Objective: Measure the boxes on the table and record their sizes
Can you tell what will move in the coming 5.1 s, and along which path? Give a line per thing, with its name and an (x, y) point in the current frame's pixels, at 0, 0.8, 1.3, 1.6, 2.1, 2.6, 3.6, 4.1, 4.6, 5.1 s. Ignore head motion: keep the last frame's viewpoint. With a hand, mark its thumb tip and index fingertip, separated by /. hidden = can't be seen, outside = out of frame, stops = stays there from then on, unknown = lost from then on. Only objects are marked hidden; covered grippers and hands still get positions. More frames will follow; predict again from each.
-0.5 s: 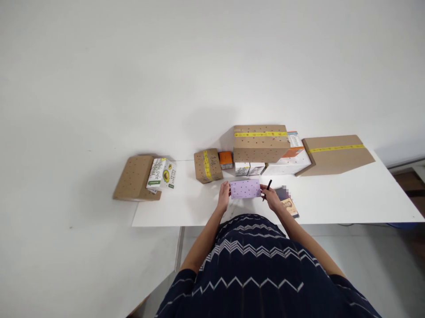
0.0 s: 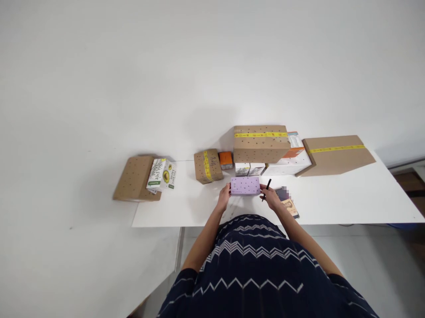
small purple patterned box: (245, 185) (245, 194) (247, 199) (246, 198) (241, 187) (240, 183) (238, 182) stops
black pen: (267, 189) (269, 193) (270, 197) (272, 199) (265, 192) (259, 182) (251, 182) (264, 186) (259, 196) (258, 195)
left hand: (228, 183)/(234, 183) (227, 192)/(231, 195) (230, 188)/(232, 189) (229, 188)/(229, 185) (233, 190)/(232, 186) (248, 199)/(248, 187) stops
right hand: (262, 191)/(257, 185) (263, 198)/(260, 194) (260, 197)/(255, 190) (261, 194)/(256, 188) (263, 187)/(261, 184) (258, 177)/(255, 180) (252, 181)/(250, 182) (267, 182)/(264, 187) (264, 197)/(267, 199) (278, 200)/(287, 194)

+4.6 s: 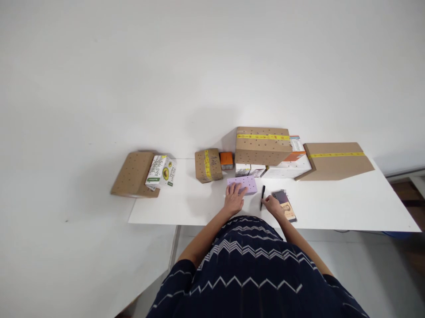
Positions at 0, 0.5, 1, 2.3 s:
smartphone with picture case: (284, 205) (282, 202) (274, 199) (252, 198)
right hand: (263, 200)/(265, 202) (276, 203)/(286, 197) (280, 190)/(264, 192) (258, 190)/(242, 191)

